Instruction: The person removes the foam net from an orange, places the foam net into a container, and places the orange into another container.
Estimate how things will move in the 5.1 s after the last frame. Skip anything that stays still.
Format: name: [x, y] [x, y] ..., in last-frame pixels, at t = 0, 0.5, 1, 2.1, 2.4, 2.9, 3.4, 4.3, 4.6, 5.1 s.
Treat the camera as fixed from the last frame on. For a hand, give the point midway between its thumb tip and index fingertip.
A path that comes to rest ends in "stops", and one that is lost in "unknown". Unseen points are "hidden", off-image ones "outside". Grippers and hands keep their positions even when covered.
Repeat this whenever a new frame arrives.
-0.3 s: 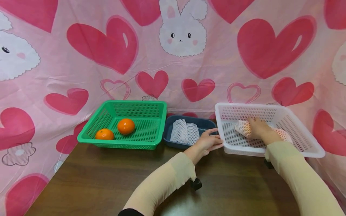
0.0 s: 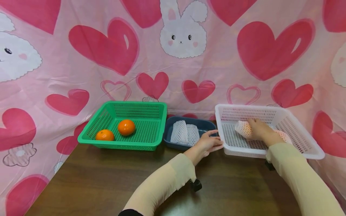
orange: [247, 130] [245, 130] [244, 131] [234, 131] [229, 131] [221, 136] [211, 145] [197, 163] [193, 165] [192, 168]
white foam net: [244, 129] [243, 129] [241, 131] [231, 130] [226, 130] [218, 135] [208, 144] [194, 161] [190, 164] [191, 165]
left hand: [222, 137] [222, 137] [222, 137] [212, 131] [208, 132] [201, 139] [192, 147] [190, 162] stops
right hand: [249, 131] [247, 132] [246, 133] [233, 133] [228, 131] [219, 136] [208, 145] [192, 163] [189, 165] [190, 166]

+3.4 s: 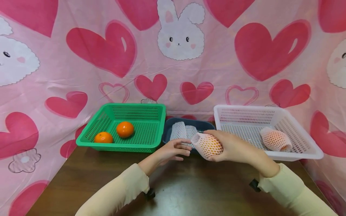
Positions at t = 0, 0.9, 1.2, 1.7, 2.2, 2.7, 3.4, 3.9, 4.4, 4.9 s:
orange: [210, 147] [196, 165] [192, 167] [191, 169] [190, 171] [190, 172] [190, 173] [190, 173] [188, 173] [187, 173]
white foam net: [207, 145] [192, 163] [189, 165] [190, 166] [190, 167] [189, 168] [190, 169] [189, 169] stops
left hand: [191, 149] [189, 164] [188, 163] [188, 163] [188, 164] [187, 162] [187, 167] [187, 162] [186, 168] [184, 164]
right hand: [207, 147] [191, 165] [188, 166] [189, 168] [190, 163] [191, 164] [191, 168] [193, 164] [191, 167] [191, 168]

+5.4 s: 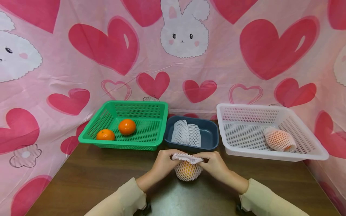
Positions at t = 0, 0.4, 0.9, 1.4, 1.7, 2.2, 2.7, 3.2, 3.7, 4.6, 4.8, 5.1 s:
orange: [188, 170] [188, 170] [187, 169] [188, 170] [188, 170] [186, 167] [186, 167] [186, 167] [186, 166] [185, 165] [184, 163] [180, 159]
white foam net: [188, 166] [188, 164] [189, 160] [190, 158] [190, 154] [197, 130] [198, 128] [196, 130] stops
left hand: [186, 158] [188, 165] [190, 165] [192, 169] [191, 168] [192, 168] [192, 168] [192, 167] [191, 167] [189, 165] [188, 162] [184, 158]
right hand: [194, 160] [192, 165] [194, 163] [193, 157] [194, 152] [201, 133] [205, 126] [203, 127] [194, 133] [194, 132] [193, 130] [190, 128]

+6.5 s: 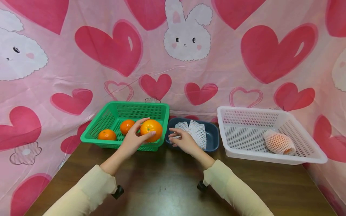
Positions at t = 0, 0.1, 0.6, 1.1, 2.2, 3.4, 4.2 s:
orange: [151, 131] [149, 129] [139, 125] [136, 127] [136, 137] stops
left hand: [151, 125] [148, 123] [137, 119] [134, 121] [135, 135] [135, 130] [142, 127]
right hand: [169, 135] [168, 135] [166, 135] [164, 136] [163, 137] [163, 137] [168, 142]

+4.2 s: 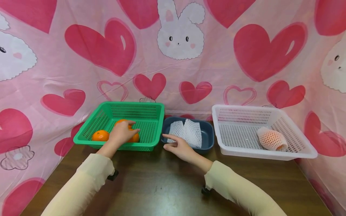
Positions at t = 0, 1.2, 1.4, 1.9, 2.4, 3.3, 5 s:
left hand: [137, 127] [159, 127] [165, 128] [177, 130] [188, 132] [212, 133] [220, 136]
right hand: [163, 142] [201, 137] [208, 135] [227, 132] [244, 132] [267, 128] unknown

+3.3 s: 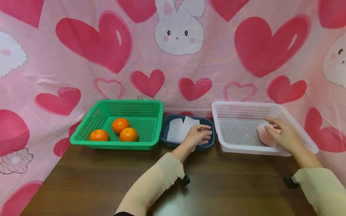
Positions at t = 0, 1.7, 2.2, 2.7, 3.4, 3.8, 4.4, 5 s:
orange wrapped in foam net: [268, 134] hidden hidden hidden [259, 132] [254, 129] [245, 128] [238, 127]
left hand: [212, 130] [221, 133] [221, 133] [220, 134] [220, 134] [220, 134] [218, 136] [211, 138]

